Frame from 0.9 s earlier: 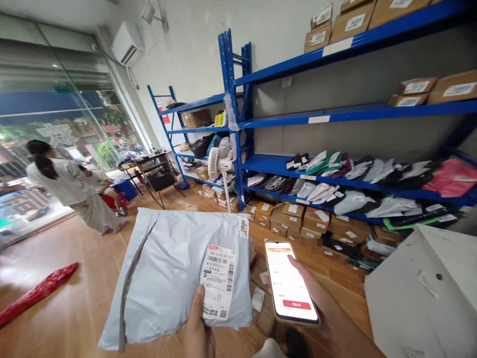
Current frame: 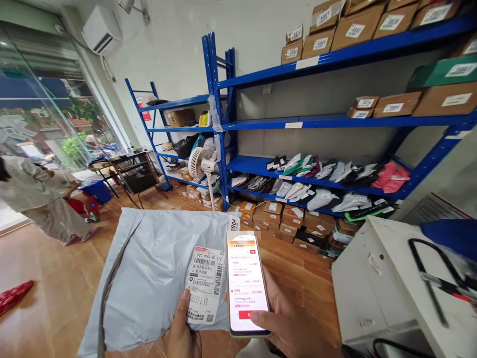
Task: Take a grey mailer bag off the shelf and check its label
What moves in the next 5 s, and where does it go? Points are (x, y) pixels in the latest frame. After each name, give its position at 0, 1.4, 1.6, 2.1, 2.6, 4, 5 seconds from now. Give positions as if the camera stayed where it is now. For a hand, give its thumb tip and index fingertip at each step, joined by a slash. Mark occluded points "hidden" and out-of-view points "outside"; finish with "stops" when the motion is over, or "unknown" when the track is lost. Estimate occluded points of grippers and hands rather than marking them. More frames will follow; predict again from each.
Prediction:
grey mailer bag labelled 2004: (164, 278) (164, 270) (164, 270) (163, 269) (159, 270) (162, 270) (150, 269)
smartphone: (247, 283) (240, 277) (239, 276) (239, 276) (239, 274) (240, 273) (246, 287)
left hand: (187, 291)/(183, 279) (184, 283)/(186, 271) (184, 282)/(186, 269) (183, 281)/(186, 269) (181, 282)/(180, 270) (183, 282)/(182, 271) (171, 282)/(173, 270)
right hand: (248, 315)/(246, 257) (242, 301)/(241, 251) (243, 301)/(241, 251) (241, 300)/(239, 252) (243, 303)/(236, 252) (248, 303)/(238, 251) (250, 254)/(239, 265)

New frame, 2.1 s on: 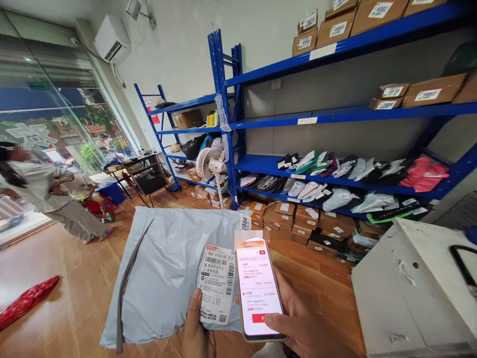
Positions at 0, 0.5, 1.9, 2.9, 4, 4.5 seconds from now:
grey mailer bag labelled 2004: (177, 275) (173, 276) (176, 277) (164, 275) (163, 278) (168, 279)
smartphone: (259, 287) (259, 287) (260, 285) (266, 299) (264, 300) (268, 288)
left hand: (198, 289)/(201, 275) (196, 289)/(194, 276) (197, 290)/(196, 277) (186, 289)/(187, 275) (179, 293)/(180, 280) (184, 295)/(184, 280)
right hand: (265, 318)/(256, 260) (268, 323)/(253, 260) (274, 323)/(255, 258) (268, 262)/(257, 274) (265, 271)/(252, 276) (269, 264)/(251, 269)

